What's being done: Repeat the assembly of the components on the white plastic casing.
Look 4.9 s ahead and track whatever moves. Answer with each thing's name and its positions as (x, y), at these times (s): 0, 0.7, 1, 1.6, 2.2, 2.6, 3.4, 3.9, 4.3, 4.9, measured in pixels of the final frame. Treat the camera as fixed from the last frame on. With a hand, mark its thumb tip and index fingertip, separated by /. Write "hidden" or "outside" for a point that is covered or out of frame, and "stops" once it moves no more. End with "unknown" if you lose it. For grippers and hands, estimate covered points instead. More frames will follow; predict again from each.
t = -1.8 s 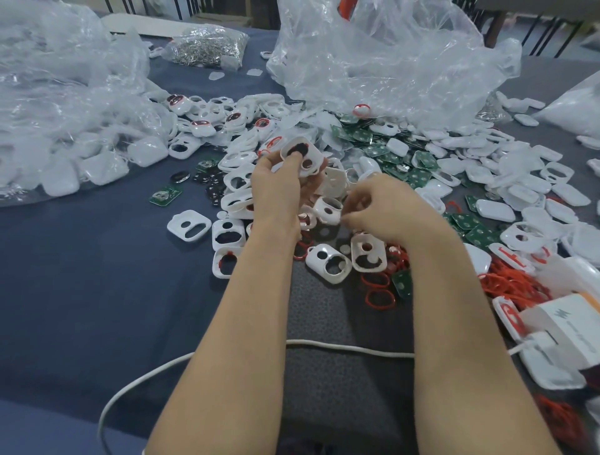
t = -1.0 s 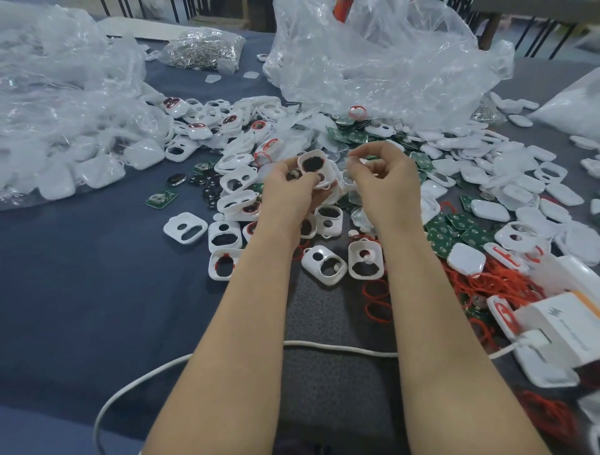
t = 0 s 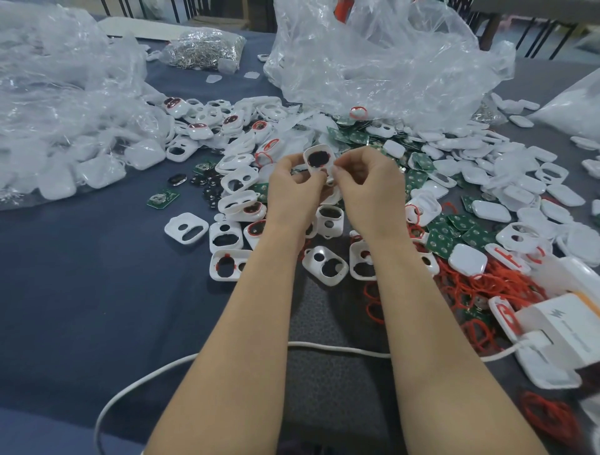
white plastic casing with dark window: (320, 160) (325, 160) (329, 159) (322, 164) (305, 164) (318, 171) (325, 175) (324, 172) (321, 170) (323, 167)
translucent plastic insert: hidden hidden hidden hidden hidden hidden (359, 155) (347, 153) (348, 153) (326, 162)
left hand: (322, 174)/(315, 158) (325, 177)/(317, 159) (326, 176)/(324, 157) (322, 171)/(317, 161) (307, 172)/(299, 154) (318, 181)/(315, 156) (320, 167)/(321, 159) (309, 159)/(321, 162) (307, 166)/(312, 158) (312, 166)/(319, 156)
right hand: (334, 166)/(332, 163) (333, 165)/(344, 158) (332, 166)/(338, 162) (342, 151)/(334, 163) (367, 176)/(376, 166) (357, 196)/(359, 191) (374, 155)/(373, 144) (369, 162)/(358, 151) (355, 163)/(357, 141) (336, 166)/(346, 164)

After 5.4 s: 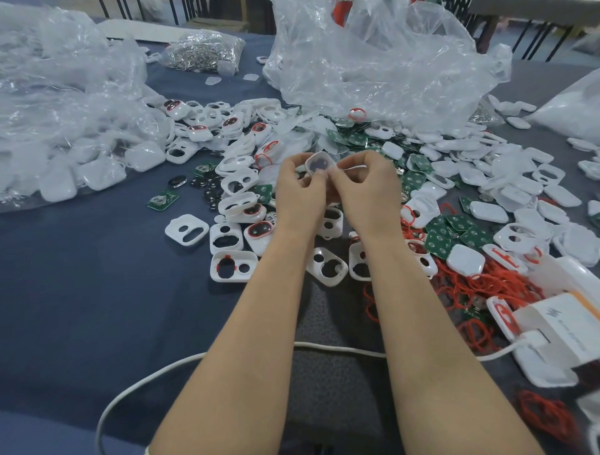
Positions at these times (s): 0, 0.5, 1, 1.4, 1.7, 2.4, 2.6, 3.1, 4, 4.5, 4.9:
white plastic casing with dark window: (320, 166) (319, 170) (310, 170) (303, 170) (313, 173) (323, 177) (328, 177) (333, 182) (339, 188) (337, 189) (335, 181)
translucent plastic insert: (320, 163) (319, 168) (309, 168) (302, 167) (312, 171) (323, 175) (327, 175) (333, 180) hidden hidden hidden
green circuit board: hidden hidden hidden (359, 198) (358, 195) (360, 161) (361, 159) (356, 162) (339, 182) (337, 184) (333, 178)
left hand: (320, 175)/(317, 159) (318, 174)/(317, 158) (311, 168)/(305, 158) (303, 166)/(297, 156) (310, 171)/(308, 158) (320, 171)/(321, 163) (314, 166)/(320, 164) (320, 173)/(330, 165) (325, 181)/(340, 166) (324, 181)/(337, 166) (340, 187)/(340, 168)
right hand: (331, 164)/(338, 165) (339, 163)/(337, 166) (356, 154)/(352, 158) (382, 184)/(368, 180) (353, 196)/(360, 185) (367, 162)/(372, 147) (368, 157)/(370, 152) (369, 158)/(359, 143) (349, 172)/(332, 164) (347, 169)/(333, 161) (341, 170)/(344, 163)

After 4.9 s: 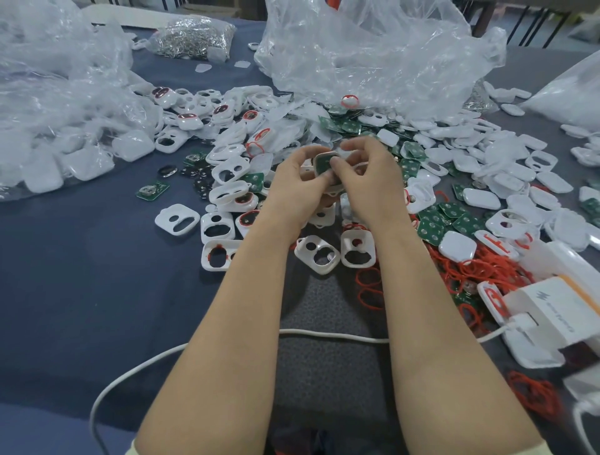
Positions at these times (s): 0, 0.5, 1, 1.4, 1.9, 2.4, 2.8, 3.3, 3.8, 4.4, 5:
white plastic casing with dark window: (327, 169) (328, 167) (316, 165) (311, 161) (309, 160) (312, 161) (315, 161) (311, 166) (299, 157) stops
green circuit board: (325, 165) (325, 166) (315, 163) (310, 159) (308, 158) (312, 159) (314, 159) (309, 170) (297, 154) stops
white plastic back cover: hidden hidden hidden hidden hidden (349, 138) (343, 143) (314, 153) (324, 137) (341, 165) (338, 167)
left hand: (332, 175)/(333, 155) (327, 179)/(336, 156) (317, 169)/(311, 150) (313, 163)/(304, 148) (310, 163)/(304, 146) (314, 164)/(307, 147) (304, 162)/(305, 151) (295, 156)/(300, 150) (299, 148)/(291, 147) (308, 157)/(296, 147) (303, 151)/(292, 147)
right hand: (334, 157)/(336, 151) (336, 159)/(335, 161) (405, 160)/(411, 143) (391, 171)/(383, 169) (361, 157)/(368, 140) (360, 136)/(368, 126) (352, 146)/(356, 137) (316, 152)/(322, 143) (317, 146)/(334, 133) (333, 166)/(350, 157) (328, 166)/(346, 162)

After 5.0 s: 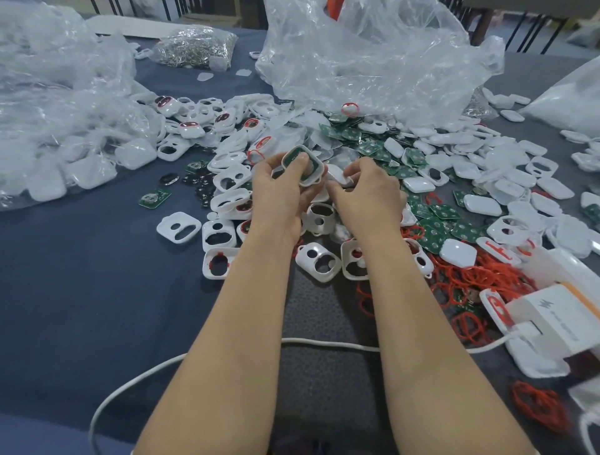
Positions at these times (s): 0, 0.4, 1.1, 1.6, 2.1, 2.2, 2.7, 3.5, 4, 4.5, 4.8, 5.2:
white plastic casing with dark window: (303, 165) (304, 169) (300, 166) (298, 165) (289, 166) (290, 166) (291, 166) (296, 166) (295, 167) (293, 165) (294, 164) (286, 164)
white plastic back cover: (338, 174) (334, 172) (337, 148) (316, 145) (292, 162) (293, 161) (292, 162) (298, 164) (297, 164) (294, 161) (294, 161) (285, 161)
left hand: (304, 159)/(293, 155) (303, 161)/(293, 159) (290, 154)/(293, 152) (279, 154)/(291, 152) (273, 161)/(289, 155) (272, 158)/(287, 149) (271, 155)/(284, 150) (274, 162)/(290, 156) (281, 153)/(291, 155) (294, 156)/(288, 147) (300, 156)/(291, 144) (298, 162)/(285, 147)
right hand: (329, 174)/(347, 169) (326, 171)/(344, 171) (334, 154)/(344, 146) (316, 159)/(327, 143) (297, 171)/(297, 157) (298, 171)/(298, 157) (298, 171)/(295, 161) (299, 173)/(299, 160) (299, 168)/(297, 161) (297, 166)/(296, 157) (300, 166)/(310, 146) (294, 169)/(301, 153)

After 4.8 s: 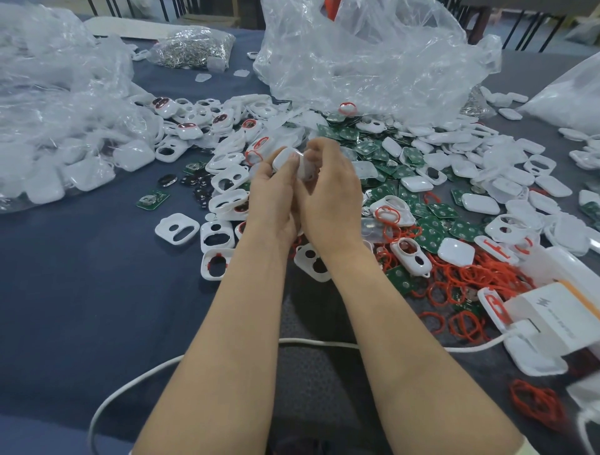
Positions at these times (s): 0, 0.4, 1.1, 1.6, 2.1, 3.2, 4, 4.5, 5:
white plastic casing with dark window: (292, 164) (283, 165) (296, 159) (298, 155) (305, 159) (305, 156) (318, 162) (323, 158) (322, 151)
white plastic back cover: (292, 161) (282, 162) (296, 155) (298, 151) (306, 155) (305, 152) hidden hidden hidden
left hand: (297, 156)/(288, 144) (295, 162)/(282, 147) (305, 152)/(300, 139) (303, 148)/(302, 137) (294, 149)/(302, 142) (307, 147)/(313, 142) (308, 153)/(311, 158) (318, 157)/(318, 153) (318, 151)/(318, 153)
right hand: (297, 166)/(307, 147) (291, 170)/(298, 154) (309, 157)/(302, 170) (309, 159)/(301, 168) (304, 168)/(303, 168) (304, 163)/(303, 163) (325, 169)/(325, 154) (324, 162)/(326, 156) (327, 156)/(327, 163)

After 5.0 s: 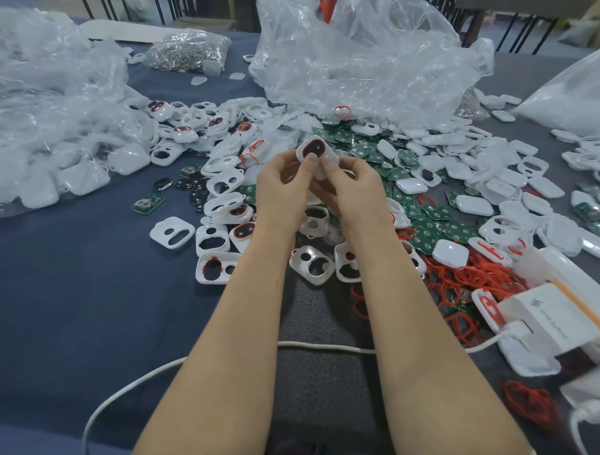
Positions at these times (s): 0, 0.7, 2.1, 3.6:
white plastic casing with dark window: (317, 154) (309, 159) (313, 158) outside
left hand: (313, 154)/(313, 156) (302, 157)/(309, 155) (307, 162)/(315, 155) outside
right hand: (322, 159)/(322, 166) (318, 160)/(315, 161) (321, 157)/(316, 158) (5, 108)/(20, 95)

